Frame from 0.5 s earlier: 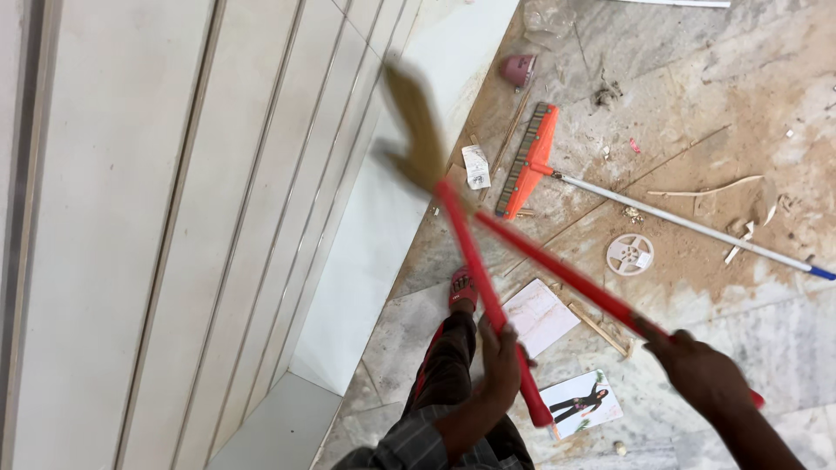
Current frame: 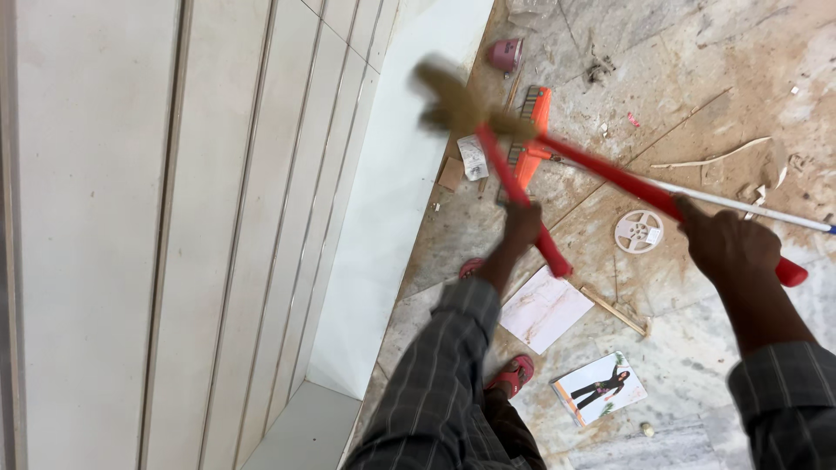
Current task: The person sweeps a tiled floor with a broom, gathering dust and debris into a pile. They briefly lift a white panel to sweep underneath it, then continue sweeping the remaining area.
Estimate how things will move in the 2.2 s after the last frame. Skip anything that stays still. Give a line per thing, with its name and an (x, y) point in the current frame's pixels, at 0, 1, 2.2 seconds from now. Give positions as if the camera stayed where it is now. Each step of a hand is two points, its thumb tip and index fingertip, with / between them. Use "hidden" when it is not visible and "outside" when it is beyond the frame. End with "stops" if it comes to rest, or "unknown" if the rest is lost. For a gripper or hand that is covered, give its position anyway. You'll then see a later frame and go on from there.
red-handled grass broom: (498, 162) (442, 136) (548, 216)
red-handled grass broom: (597, 166) (518, 114) (599, 230)
left hand: (538, 203)/(522, 203) (485, 158)/(484, 164) (560, 282)/(568, 300)
right hand: (684, 226)/(679, 197) (591, 130)/(572, 112) (576, 326)/(558, 324)

